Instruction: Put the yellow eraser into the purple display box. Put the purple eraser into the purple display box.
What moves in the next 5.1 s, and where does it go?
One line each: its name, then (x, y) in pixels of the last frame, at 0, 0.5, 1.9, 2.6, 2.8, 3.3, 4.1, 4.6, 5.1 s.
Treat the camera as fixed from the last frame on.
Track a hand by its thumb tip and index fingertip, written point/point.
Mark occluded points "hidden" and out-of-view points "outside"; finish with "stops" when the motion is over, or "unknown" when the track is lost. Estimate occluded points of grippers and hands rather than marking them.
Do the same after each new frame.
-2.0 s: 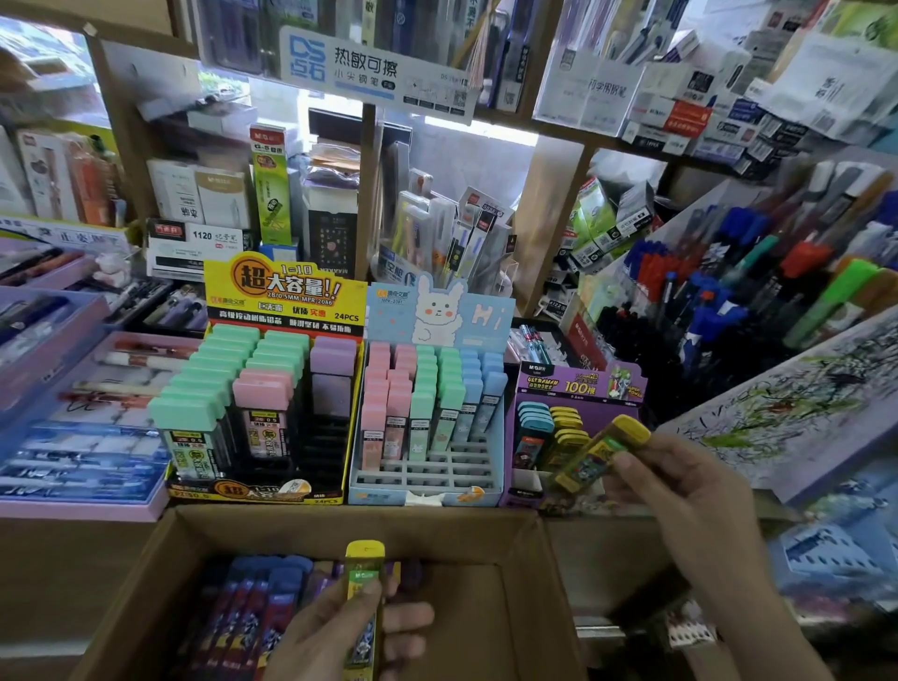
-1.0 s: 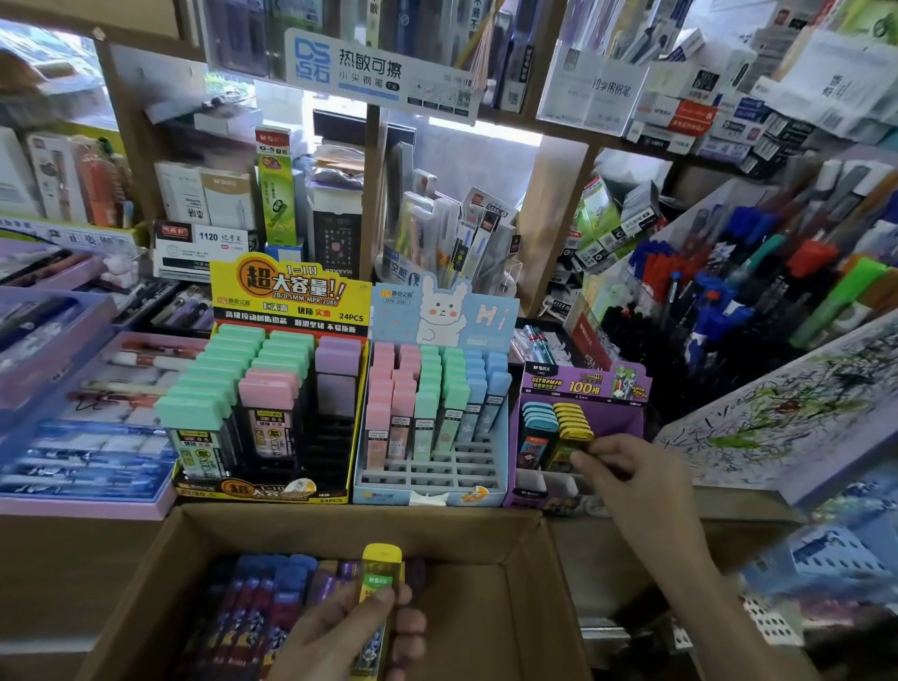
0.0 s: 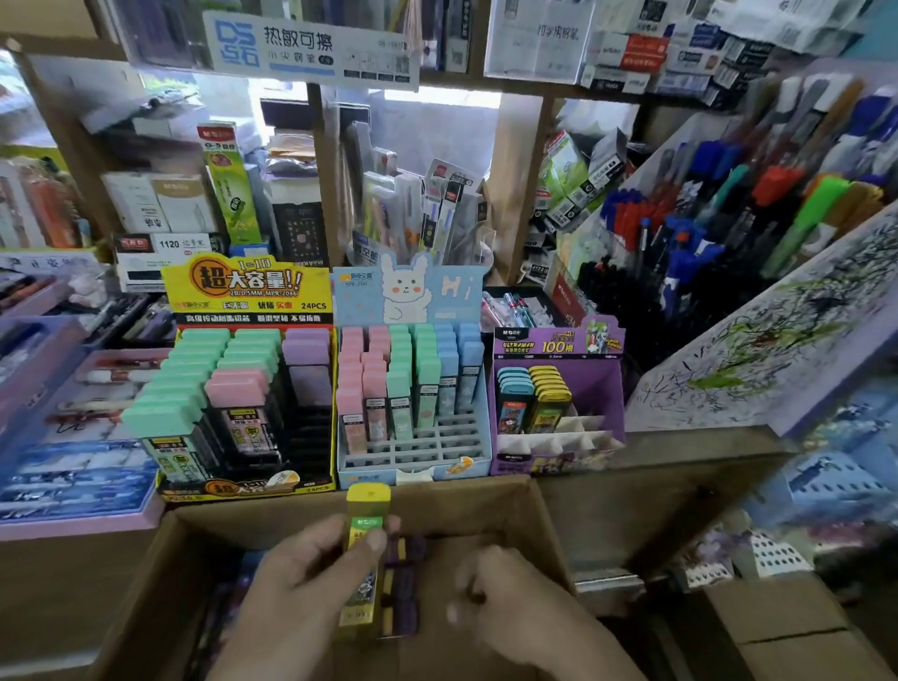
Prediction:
yellow eraser: (363, 557) (510, 420) (556, 426) stops
purple eraser: (396, 619) (396, 619) (396, 619) (396, 619) (396, 619) (396, 619) (407, 634) (395, 651) (394, 634)
purple eraser: (396, 583) (396, 583) (396, 583) (396, 583) (396, 583) (396, 583) (402, 604) (402, 605) (393, 610)
purple eraser: (400, 550) (400, 550) (400, 550) (400, 550) (400, 550) (400, 550) (400, 572) (391, 578) (393, 594)
left hand: (390, 542)/(406, 518) (508, 421)/(517, 415) (554, 420)/(540, 422) (431, 433)/(432, 449) (348, 522)/(354, 521) (352, 603)/(363, 546) (402, 617)/(384, 540) (408, 612)/(378, 599) (405, 617)/(391, 611)
right hand: (439, 610)/(459, 595) (445, 615)/(452, 599) (443, 618)/(449, 596) (437, 602)/(445, 579) (433, 594)/(445, 580) (397, 632)/(388, 549) (435, 663)/(426, 532) (431, 600)/(437, 589) (400, 617)/(399, 597)

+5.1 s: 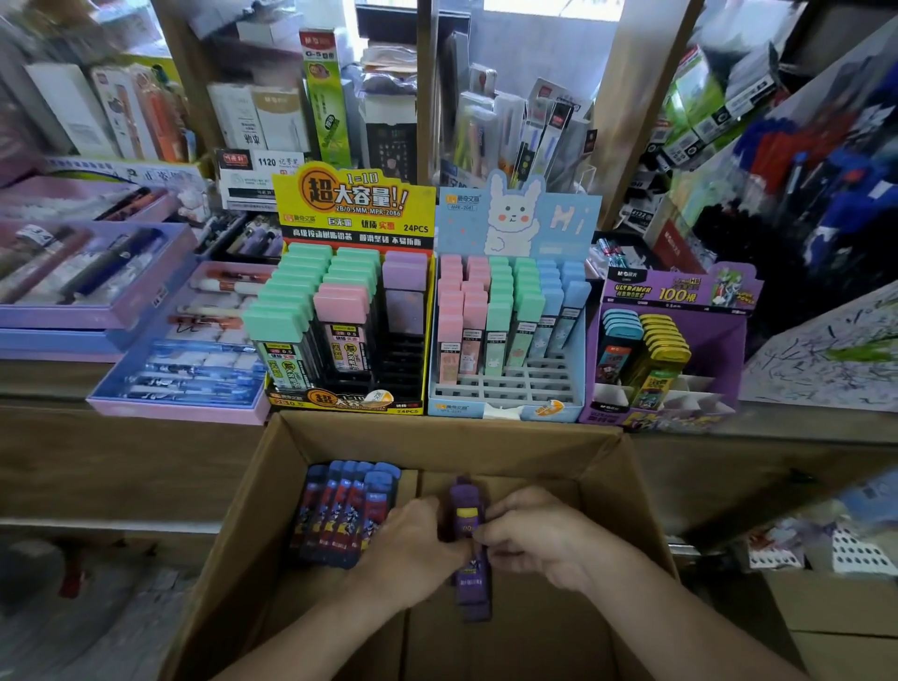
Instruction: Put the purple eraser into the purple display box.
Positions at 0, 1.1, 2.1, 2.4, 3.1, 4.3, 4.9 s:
purple eraser: (470, 555) (504, 474) (744, 334) (713, 336) (701, 356) hidden hidden
purple eraser: (469, 534) (513, 479) (544, 478) (531, 479) (535, 478) (678, 392) (732, 325)
purple eraser: (466, 520) (500, 496) (532, 502) (519, 500) (524, 499) (521, 491) (523, 489)
left hand: (482, 542)/(467, 534) (518, 469)/(521, 458) (566, 468)/(571, 451) (551, 469)/(555, 456) (556, 469)/(555, 458) (538, 447)/(562, 463) (546, 450)/(566, 462)
right hand: (475, 541)/(474, 523) (539, 415)/(515, 437) (789, 312)/(782, 298) (736, 318)/(726, 296) (706, 326)/(718, 332) (733, 361)/(712, 350) (771, 304)/(765, 289)

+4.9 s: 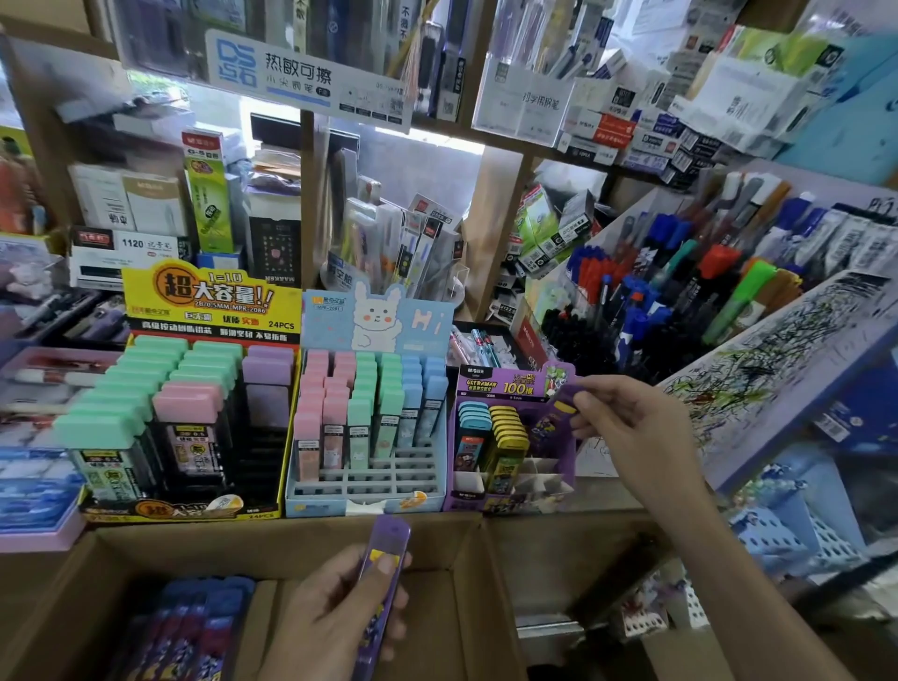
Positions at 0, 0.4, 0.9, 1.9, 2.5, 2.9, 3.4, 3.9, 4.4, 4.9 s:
purple eraser: (554, 417) (545, 431) (541, 443) hidden hidden hidden hidden hidden hidden hidden
purple eraser: (376, 594) (379, 596) (396, 580) (565, 405) (545, 419) (542, 418) (541, 438) (552, 439) hidden hidden
bunch of blue erasers: (180, 632) (180, 632) (180, 632) (180, 632) (180, 632) (180, 632) (180, 632) (180, 632) (180, 632) (169, 648)
left hand: (395, 550)/(414, 561) (396, 552)/(415, 567) (413, 560)/(421, 553) (569, 395)/(567, 389) (554, 411)/(548, 398) (555, 413)/(548, 392) (547, 418)/(544, 405) (507, 405)/(514, 407) (218, 561)/(221, 552) (196, 630)/(161, 606)
right hand: (582, 399)/(572, 388) (546, 413)/(548, 395) (560, 423)/(566, 428) (587, 499)/(590, 500) (587, 500)/(590, 500) (586, 499)/(590, 500) (586, 499)/(589, 499) (584, 501)/(586, 499) (492, 559)/(495, 544) (261, 652)/(271, 609)

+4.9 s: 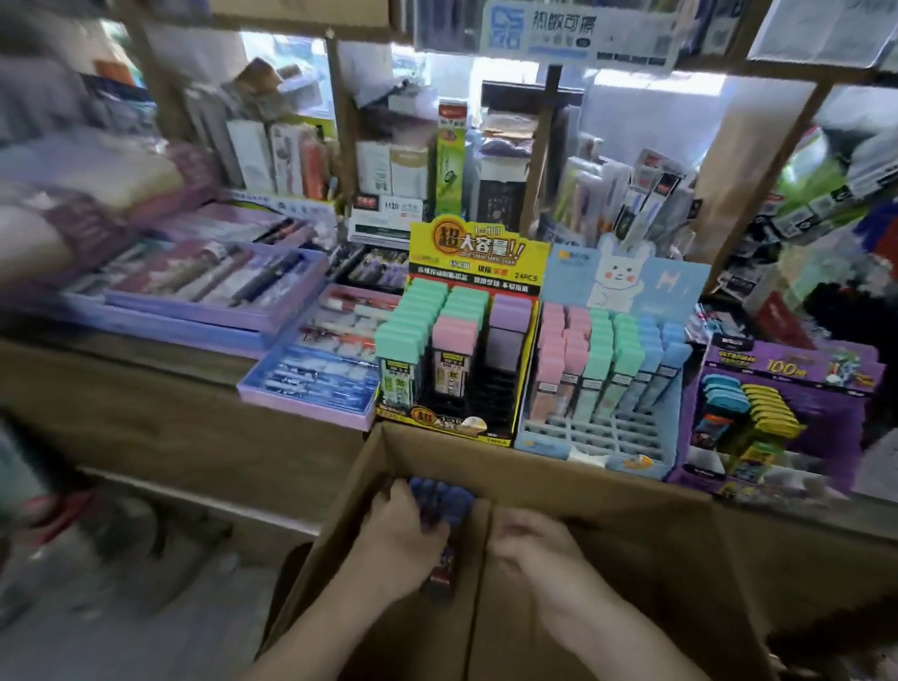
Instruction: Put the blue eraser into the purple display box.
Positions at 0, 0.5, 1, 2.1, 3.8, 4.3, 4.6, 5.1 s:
blue eraser: (446, 545) (477, 567) (490, 559) (629, 529) (853, 412) (836, 422) (839, 422) (851, 418)
blue eraser: hidden hidden hidden (616, 521) hidden hidden hidden (649, 518)
blue eraser: hidden hidden hidden (597, 517) hidden hidden hidden (619, 523)
bunch of blue erasers: (429, 522) (449, 542) (469, 555) (592, 509) hidden hidden hidden (609, 514)
left hand: (445, 516)/(416, 491) (451, 529)/(450, 503) (475, 559)/(473, 545) (639, 542)/(619, 510) unknown
right hand: (490, 552)/(493, 521) (481, 580)/(481, 534) (484, 571)/(494, 532) (614, 526)/(614, 498) (885, 407)/(867, 383) (852, 410)/(865, 417) (846, 411)/(872, 421) (819, 421)/(830, 428)

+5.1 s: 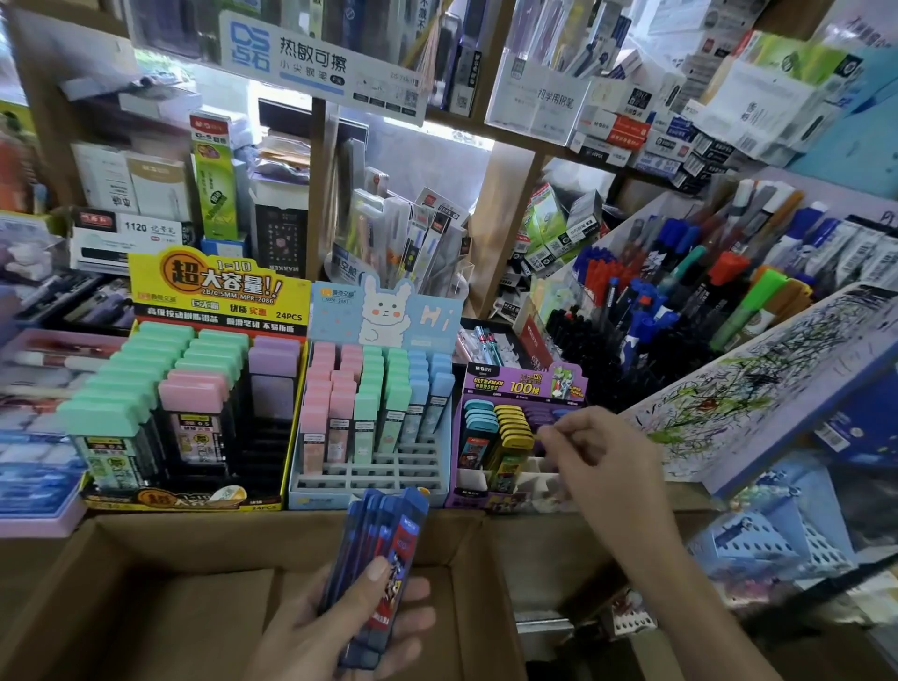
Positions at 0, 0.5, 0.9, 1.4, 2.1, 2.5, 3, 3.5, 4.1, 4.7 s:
blue eraser: (396, 570) (403, 577) (472, 519) (579, 432) (557, 435) (556, 445) stops
blue eraser: (377, 579) (385, 582) (380, 588) (379, 592) (375, 591) (383, 593) (394, 595) (450, 548) (583, 431) (562, 442)
right hand: (541, 433)/(547, 438) (425, 522)/(434, 502) (508, 484)/(515, 472) (603, 421)/(602, 406) (570, 426)/(574, 416) (570, 427)/(575, 425) (435, 524)/(433, 500) (472, 514)/(479, 498) (612, 426)/(608, 408) (574, 435)/(577, 414)

